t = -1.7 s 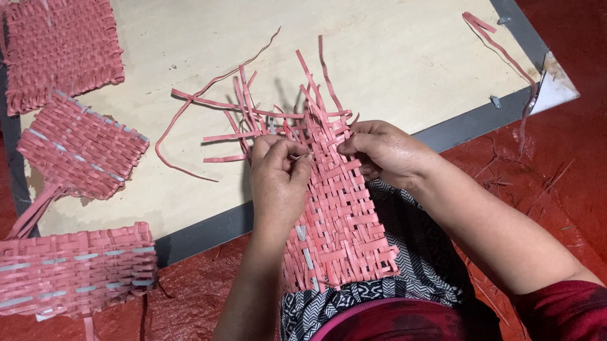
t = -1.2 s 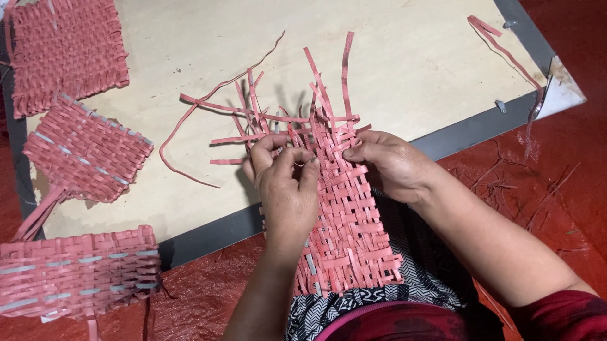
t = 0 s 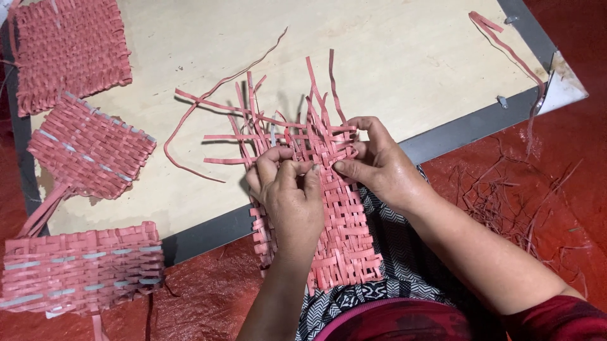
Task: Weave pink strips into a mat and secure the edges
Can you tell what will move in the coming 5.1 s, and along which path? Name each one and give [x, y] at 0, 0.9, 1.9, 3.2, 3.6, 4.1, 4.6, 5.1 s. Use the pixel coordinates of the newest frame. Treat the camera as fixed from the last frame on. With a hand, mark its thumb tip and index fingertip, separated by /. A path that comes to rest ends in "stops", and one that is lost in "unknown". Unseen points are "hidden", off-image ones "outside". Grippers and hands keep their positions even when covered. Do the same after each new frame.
left hand: [316, 167]/[309, 171] [315, 164]/[308, 161] [317, 160]/[306, 160] [313, 169]/[298, 153] [319, 180]/[294, 160] [318, 181]/[295, 159] [316, 181]/[297, 168] [281, 174]/[232, 152]
right hand: [336, 167]/[340, 133] [336, 161]/[334, 137] [343, 158]/[367, 125] [361, 146]/[364, 137] [362, 147]/[353, 143] [350, 152]/[342, 151] [323, 166]/[316, 158] [307, 162]/[303, 145]

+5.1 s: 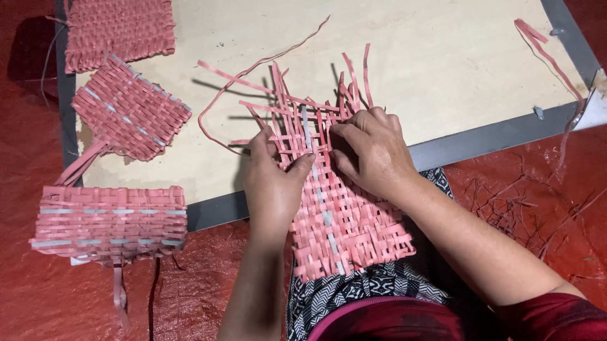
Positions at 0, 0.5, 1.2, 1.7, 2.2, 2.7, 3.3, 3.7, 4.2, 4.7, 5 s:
partly woven pink mat with loose ends: [337, 193] [332, 182] [339, 187] [338, 189] [337, 191] [338, 194] [335, 193] [335, 194] [334, 192] [362, 179] [424, 174]
left hand: [310, 159]/[265, 132] [302, 156]/[260, 113] [300, 157]/[262, 113] [299, 158]/[257, 114] [358, 162]/[357, 138] [356, 162]/[351, 137] [359, 159]/[357, 139] [359, 155]/[364, 137] [365, 153]/[360, 129] [393, 146]/[373, 127] [432, 148]/[416, 118]
right hand: [336, 151]/[335, 133] [345, 154]/[330, 129] [349, 156]/[323, 141] [392, 152]/[387, 131] [390, 146]/[394, 118] [381, 130]/[379, 127] [384, 129]/[381, 134] [380, 125]/[375, 129] [384, 130]/[383, 132] [412, 126]/[410, 122] [450, 130]/[450, 125]

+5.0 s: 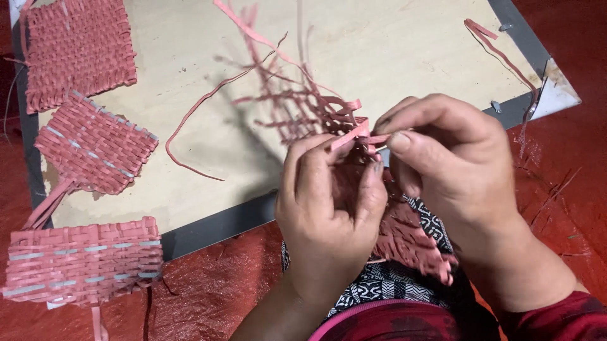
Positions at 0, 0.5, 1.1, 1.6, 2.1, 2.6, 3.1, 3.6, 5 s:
partly woven pink mat with loose ends: [370, 185] [326, 165] [326, 156] [328, 159] [328, 159] [331, 161] [329, 163] stops
left hand: [371, 160]/[354, 133] [264, 136]/[261, 134] [254, 138]/[260, 139] [270, 147]/[262, 141] [275, 144]/[266, 134] [270, 136]/[267, 137] [265, 135]/[268, 141] [274, 149]/[266, 141] [267, 152]/[264, 146]
right hand: [389, 140]/[390, 135] [292, 139]/[275, 122] [286, 141]/[279, 128] [281, 147]/[274, 123] [317, 131]/[300, 111] [323, 128]/[313, 106] [325, 132]/[314, 108] [324, 134]/[314, 106] [320, 140]/[302, 117]

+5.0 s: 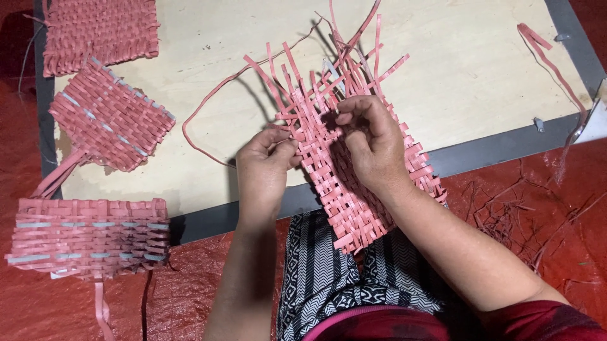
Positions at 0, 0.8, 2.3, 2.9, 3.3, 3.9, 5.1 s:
left hand: [294, 141]/[291, 134] [274, 130]/[288, 131] [293, 141]/[293, 141] [299, 133]/[294, 140] [298, 130]/[297, 136] [300, 141]/[298, 141] [293, 142]/[295, 144]

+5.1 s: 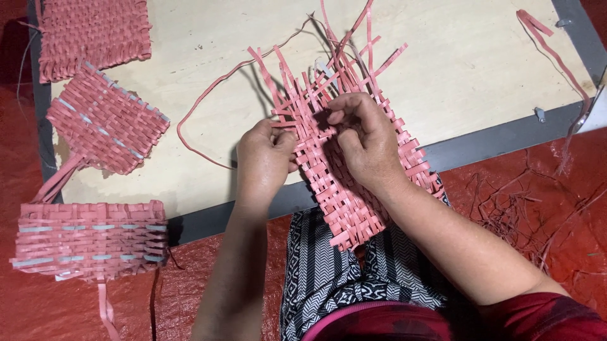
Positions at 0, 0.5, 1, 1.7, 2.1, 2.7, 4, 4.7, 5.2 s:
partly woven pink mat with loose ends: [355, 160] [360, 158] [362, 161] [336, 178] [333, 181] [339, 182] [343, 171] [340, 168] [340, 161]
left hand: [289, 136]/[292, 138] [296, 130]/[290, 133] [349, 162]/[325, 113] [319, 178]/[270, 111] [320, 180]/[266, 110] [322, 181]/[272, 110] [328, 173]/[312, 146] [327, 168]/[298, 129] [283, 257]/[301, 245]
right hand: [348, 133]/[331, 106] [365, 125]/[359, 99] [417, 167]/[421, 133] [323, 139]/[311, 132] [315, 143]/[311, 140] [323, 137]/[322, 132] [408, 120]/[408, 121] [421, 112]/[421, 115] [385, 131]/[383, 122]

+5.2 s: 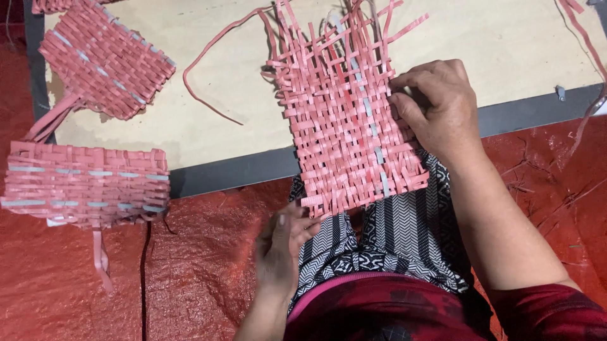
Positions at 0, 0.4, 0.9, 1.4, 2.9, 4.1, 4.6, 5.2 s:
partly woven pink mat with loose ends: [346, 125] [341, 124] [341, 119] [337, 127] [356, 151] [364, 146] [357, 145] [357, 145]
left hand: [281, 217]/[300, 208] [291, 208]/[305, 215] [299, 192]/[308, 192] [292, 200]/[297, 206] [358, 135]/[333, 82] [368, 128]/[373, 31] [367, 124]/[348, 61] [366, 123]/[356, 81]
right hand: [396, 96]/[395, 85] [391, 94]/[390, 83] [387, 92]/[387, 81] [387, 94]/[387, 85] [377, 100]/[374, 73] [399, 84]/[395, 56] [395, 83]/[388, 61] [392, 81]/[389, 53]

